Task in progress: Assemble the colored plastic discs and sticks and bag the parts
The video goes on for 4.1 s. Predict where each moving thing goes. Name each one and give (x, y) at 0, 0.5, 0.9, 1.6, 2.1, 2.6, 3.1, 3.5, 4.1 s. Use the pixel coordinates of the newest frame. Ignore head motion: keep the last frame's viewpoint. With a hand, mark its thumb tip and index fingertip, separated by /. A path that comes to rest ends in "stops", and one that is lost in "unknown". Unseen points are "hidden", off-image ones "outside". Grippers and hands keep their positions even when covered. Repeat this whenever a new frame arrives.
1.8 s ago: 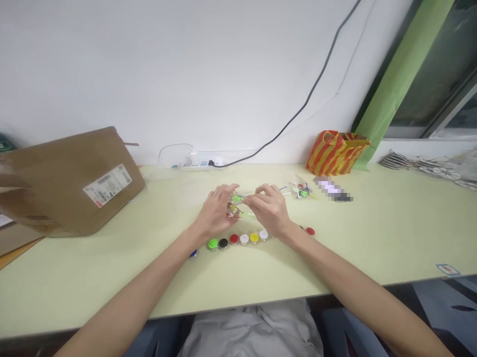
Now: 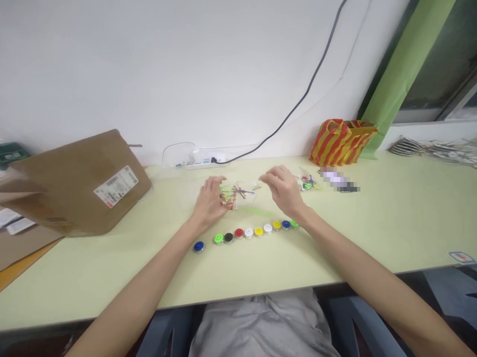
clear plastic bag of colored parts: (233, 194) (234, 194) (238, 203) (232, 196) (234, 194) (235, 195) (233, 195) (236, 198) (233, 195)
white disc with stick: (258, 184) (253, 187) (242, 195) hidden hidden hidden hidden hidden hidden
blue disc with stick: (281, 184) (281, 184) (281, 184) (281, 184) (281, 184) (276, 169) (258, 186) (244, 194) (235, 193)
left hand: (227, 203)/(227, 181) (232, 204)/(232, 181) (238, 210)/(245, 189) (230, 202)/(234, 182) (227, 203)/(231, 182) (229, 202)/(231, 182) (229, 202)/(230, 181) (234, 205)/(239, 183) (231, 205)/(235, 183)
right hand: (268, 178)/(260, 182) (263, 183)/(256, 188) (249, 193)/(255, 202) (253, 193)/(242, 192) (291, 183)/(282, 180) (283, 169)/(276, 171) (270, 180)/(258, 185) (247, 193)/(249, 199) (246, 196)/(243, 199)

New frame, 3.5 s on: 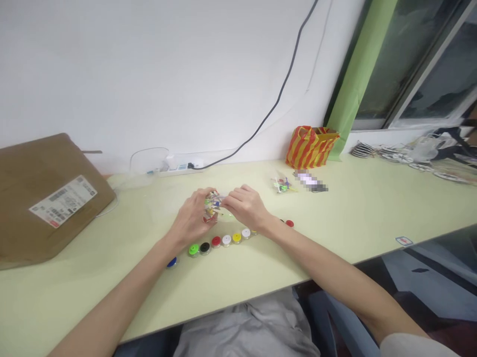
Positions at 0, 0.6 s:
blue disc with stick: (221, 202) (211, 202)

